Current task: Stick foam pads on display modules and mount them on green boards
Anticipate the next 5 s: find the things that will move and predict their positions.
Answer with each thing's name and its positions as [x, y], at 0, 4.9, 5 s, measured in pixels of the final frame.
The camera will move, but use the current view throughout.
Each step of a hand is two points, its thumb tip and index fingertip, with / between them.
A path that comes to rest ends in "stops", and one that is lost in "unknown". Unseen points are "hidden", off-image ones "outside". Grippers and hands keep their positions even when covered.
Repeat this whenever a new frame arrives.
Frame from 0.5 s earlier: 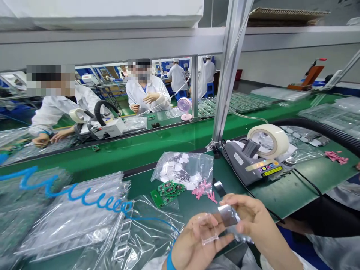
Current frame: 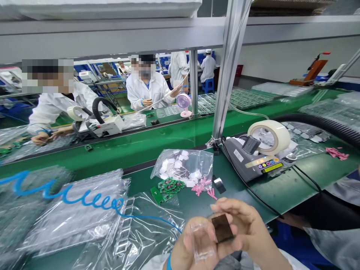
clear plastic display frame: [202, 242] hidden [224, 235]
dark glass display panel: [222, 228] [232, 247] [234, 235]
right hand: [238, 249]/[225, 210] [238, 233]/[238, 245] [245, 233]/[247, 245]

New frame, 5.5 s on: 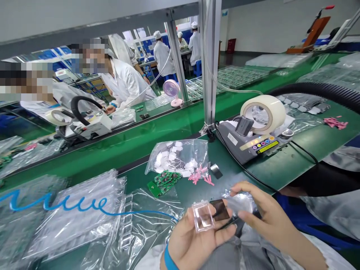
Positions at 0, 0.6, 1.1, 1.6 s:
clear plastic display frame: [203, 216] [206, 220] [202, 201] [200, 213]
dark glass display panel: [219, 210] [234, 215] [227, 209] [201, 212]
left hand: [192, 209]/[214, 213] [194, 219]/[213, 215] [204, 211]/[200, 192] [210, 217]/[194, 214]
right hand: [235, 208]/[231, 193] [225, 214]/[216, 203] [234, 218]/[233, 200] [204, 226]/[210, 208]

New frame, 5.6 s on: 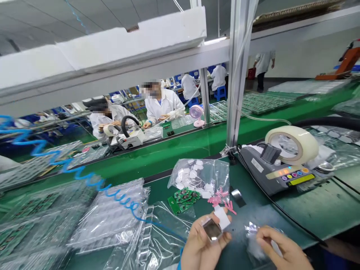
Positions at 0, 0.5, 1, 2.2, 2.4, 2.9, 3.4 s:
clear plastic display frame: [212, 230] [208, 235] [227, 244] [219, 241] [221, 239] [226, 249] [231, 246]
dark glass display panel: [212, 229] [208, 235] [227, 244] [219, 242] [221, 240] [226, 249] [231, 247]
white square backing pad: [222, 218] [218, 218] hidden [233, 231] [237, 233] [248, 240] [246, 234]
pink foam strip: hidden hidden [225, 237] [215, 231] [218, 229] [222, 236] [233, 236]
left hand: [203, 228]/[215, 218] [200, 232]/[214, 225] [224, 248]/[238, 236] [212, 239]/[232, 240] [214, 234]/[232, 236] [217, 243]/[237, 244] [220, 229]/[244, 241]

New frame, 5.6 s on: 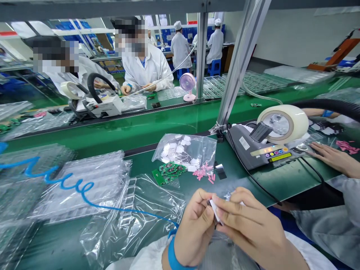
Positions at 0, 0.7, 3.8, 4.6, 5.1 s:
clear plastic display frame: [214, 211] [213, 202] hidden [227, 218] [220, 213]
white square backing pad: [216, 211] [215, 202] hidden [231, 227] [225, 213]
left hand: [215, 206]/[215, 204] [214, 196]/[213, 197] [223, 254]/[223, 201] [226, 231]/[226, 191] [218, 208]/[229, 202]
right hand: [225, 221]/[213, 215] [218, 211]/[216, 212] [219, 234]/[218, 242] [232, 220]/[227, 213] [225, 221]/[222, 206]

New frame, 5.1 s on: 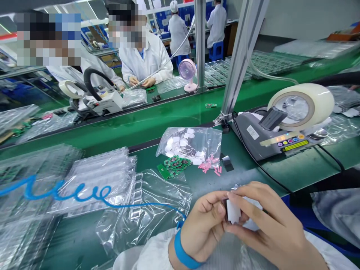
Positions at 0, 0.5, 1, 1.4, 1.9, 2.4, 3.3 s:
white square backing pad: [233, 211] [229, 212] [230, 215] [233, 212] [230, 205] [230, 211] [239, 228]
left hand: [225, 206]/[237, 197] [225, 204]/[237, 206] [225, 205]/[241, 211] [228, 206]/[237, 199] [219, 200]/[235, 199] [218, 200]/[231, 199] [219, 204]/[227, 198]
right hand: [234, 219]/[231, 204] [230, 223]/[227, 215] [229, 225]/[232, 223] [233, 220]/[232, 219] [230, 213]/[228, 208] [232, 223]/[228, 211] [241, 255]/[236, 224]

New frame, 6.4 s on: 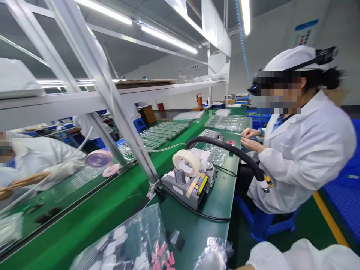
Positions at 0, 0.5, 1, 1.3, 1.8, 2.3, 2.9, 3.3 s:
clear plastic display frame: hidden hidden hidden outside outside outside outside [196, 269]
dark glass display panel: hidden hidden hidden hidden hidden outside outside [196, 269]

